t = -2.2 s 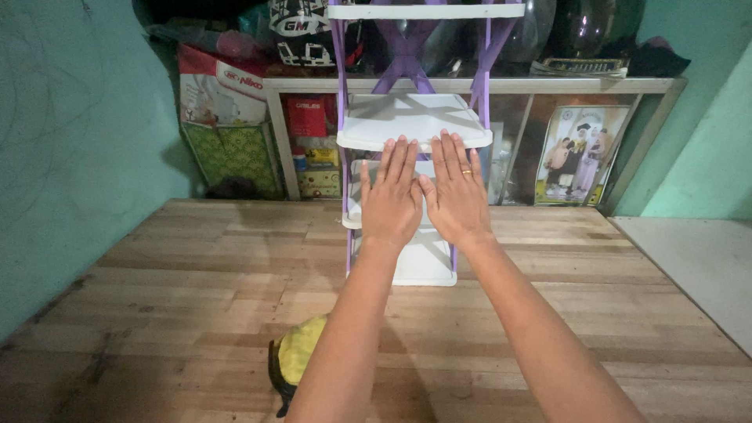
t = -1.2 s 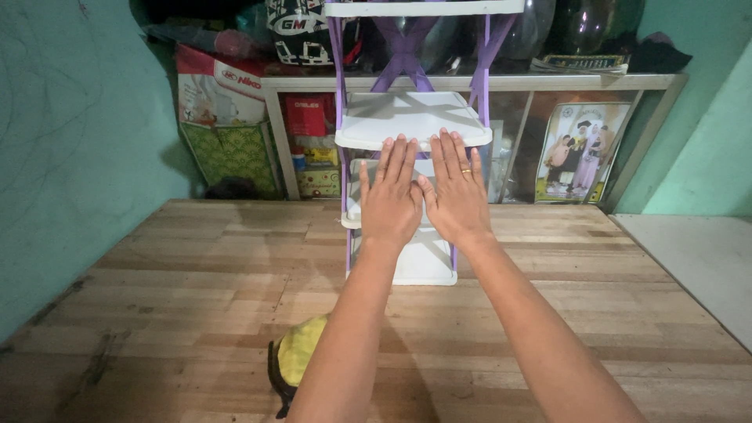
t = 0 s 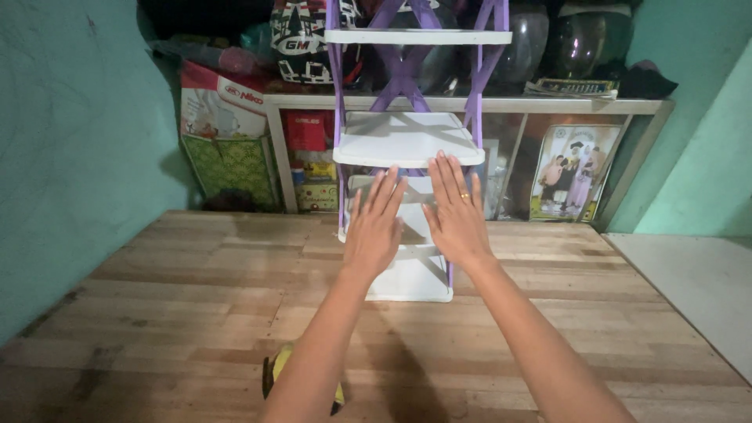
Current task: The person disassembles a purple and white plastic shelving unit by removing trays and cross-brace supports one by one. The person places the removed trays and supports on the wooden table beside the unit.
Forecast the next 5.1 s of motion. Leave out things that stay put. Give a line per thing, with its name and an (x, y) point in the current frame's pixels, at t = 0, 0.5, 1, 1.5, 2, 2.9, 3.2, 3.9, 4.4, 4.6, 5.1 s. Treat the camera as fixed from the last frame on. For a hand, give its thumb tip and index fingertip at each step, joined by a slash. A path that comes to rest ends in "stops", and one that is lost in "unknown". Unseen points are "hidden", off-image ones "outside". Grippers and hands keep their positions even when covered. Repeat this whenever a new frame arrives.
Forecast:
purple and white plastic shelving unit: (408, 141) (408, 141) (408, 141) (399, 149) (400, 156) (397, 156) (396, 155) (396, 162) (391, 164) (387, 161) (386, 153)
left hand: (397, 222)/(402, 179) (377, 261)/(345, 228) (341, 241)/(335, 221) (326, 240)/(329, 238) (334, 253)/(327, 245) (329, 250)/(337, 254) (325, 249)/(331, 249) (327, 253)/(315, 245) (381, 218)/(372, 177) (404, 201)/(401, 164) (363, 190)/(379, 172)
right hand: (424, 205)/(434, 161) (456, 256)/(468, 236) (486, 239)/(465, 229) (459, 247)/(460, 230) (457, 256)/(463, 241) (452, 257)/(459, 241) (452, 255)/(449, 242) (453, 260)/(460, 235) (454, 207)/(463, 157) (452, 201)/(443, 172) (426, 200)/(422, 183)

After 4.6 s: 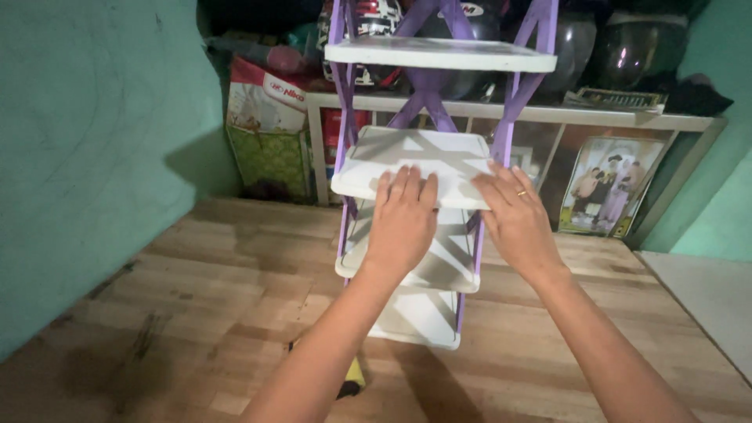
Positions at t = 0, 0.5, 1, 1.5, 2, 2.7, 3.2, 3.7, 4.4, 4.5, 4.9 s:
purple and white plastic shelving unit: (419, 165) (419, 157) (410, 153) (417, 151) (416, 153) (456, 159) (454, 159) (451, 163) (453, 154) (453, 154) (459, 143)
left hand: (433, 206)/(433, 168) (393, 191)/(411, 174) (353, 193)/(386, 169) (392, 148)/(418, 99) (484, 47)/(459, 2) (392, 49)/(400, 50) (385, 50)/(395, 50) (375, 49)/(384, 49) outside outside outside
right hand: (482, 210)/(475, 180) (456, 207)/(453, 189) (402, 220)/(412, 190) (506, 118)/(518, 90) (535, 14)/(526, 0) (491, 48)/(525, 24) (485, 45)/(507, 33) (475, 44)/(496, 27) (491, 1)/(510, 2) outside outside

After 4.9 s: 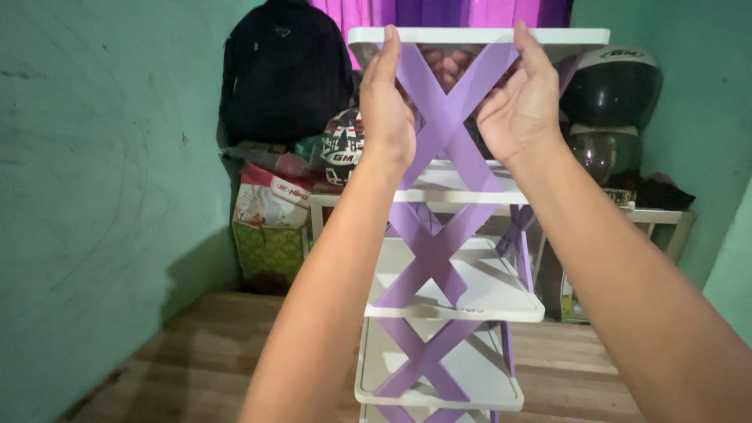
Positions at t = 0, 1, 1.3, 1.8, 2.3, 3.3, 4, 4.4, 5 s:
left hand: (388, 33)/(425, 51) (401, 26)/(412, 34) (401, 26)/(408, 39) (402, 23)/(405, 39) (402, 19)/(408, 31) (406, 10)/(405, 30) (404, 7)/(408, 32) (379, 15)/(414, 48) (398, 40)/(418, 44)
right hand: (530, 23)/(479, 38) (501, 23)/(474, 45) (503, 22)/(473, 45) (501, 23)/(477, 43) (504, 16)/(480, 41) (504, 9)/(480, 32) (518, 5)/(489, 73) (522, 9)/(492, 70) (509, 28)/(484, 69)

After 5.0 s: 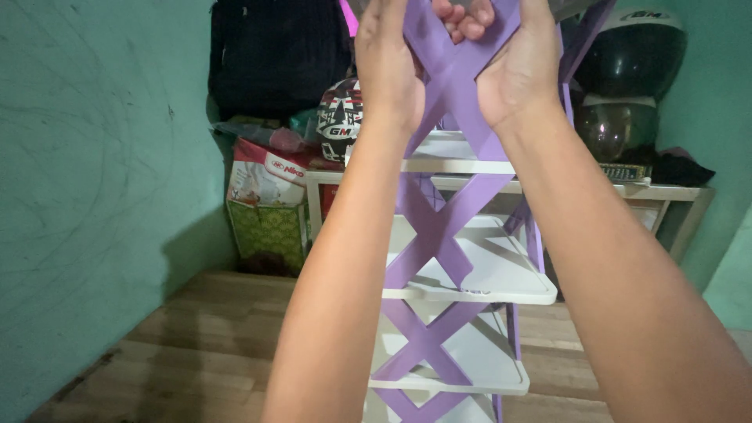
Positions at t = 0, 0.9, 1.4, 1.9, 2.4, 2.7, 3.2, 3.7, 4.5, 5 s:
left hand: outside (428, 141)/(400, 107) (425, 168)/(381, 122) (407, 158)/(369, 117) (395, 159)/(361, 119) (389, 155)/(357, 118) (383, 155)/(352, 119) (489, 151)/(466, 112) (552, 181)/(546, 168) (455, 173)/(450, 168)
right hand: outside/(498, 20) (468, 144)/(470, 119) (503, 178)/(512, 158) (483, 175)/(500, 156) (475, 174)/(493, 160) (461, 178)/(488, 163) (455, 176)/(487, 163) (623, 106)/(597, 110) (602, 121)/(566, 115) (546, 146)/(557, 118)

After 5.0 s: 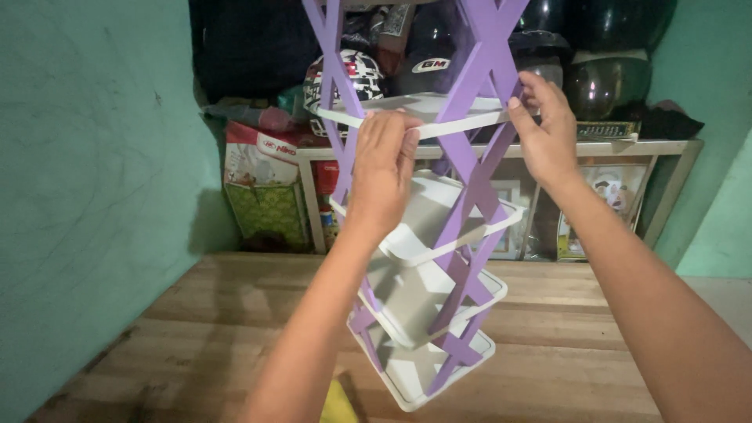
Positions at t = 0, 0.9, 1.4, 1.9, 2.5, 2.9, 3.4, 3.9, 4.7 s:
purple and white plastic shelving unit: (428, 214) (410, 211) (408, 205) (409, 195) (405, 187) (409, 188) (410, 191) (410, 188) (416, 194)
left hand: (415, 132)/(413, 129) (326, 126)/(334, 126) (334, 121)/(337, 123) outside outside outside outside outside outside
right hand: (511, 103)/(521, 74) (448, 117)/(458, 91) (449, 101)/(460, 87) outside outside outside outside outside outside

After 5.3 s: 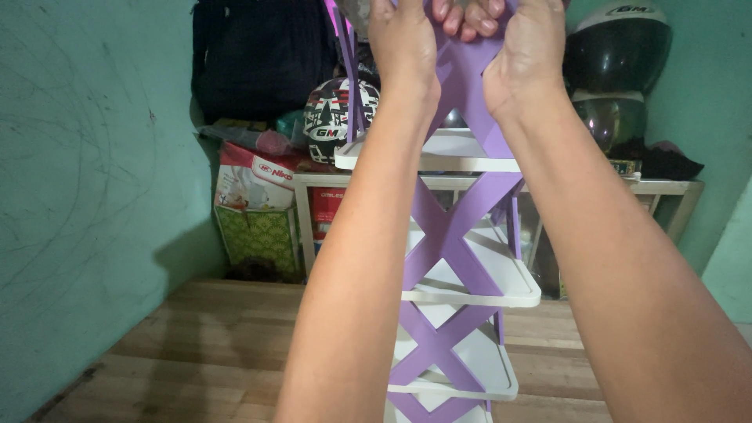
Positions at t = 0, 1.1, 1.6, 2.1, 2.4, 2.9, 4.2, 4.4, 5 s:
purple and white plastic shelving unit: (448, 253) (447, 254) (446, 252) (449, 254) (450, 256) (447, 264) (440, 265) (435, 269) (441, 277)
left hand: outside outside/(428, 4) outside/(431, 2) outside (434, 8)/(418, 1) (434, 90)/(416, 58) (520, 193)/(550, 164) (497, 197)/(544, 164) (393, 189)/(410, 167)
right hand: outside/(505, 13) outside/(507, 13) outside/(502, 13) outside/(505, 1) outside (489, 63)/(477, 72) (576, 150)/(531, 157) (567, 153)/(525, 160) (450, 180)/(443, 176)

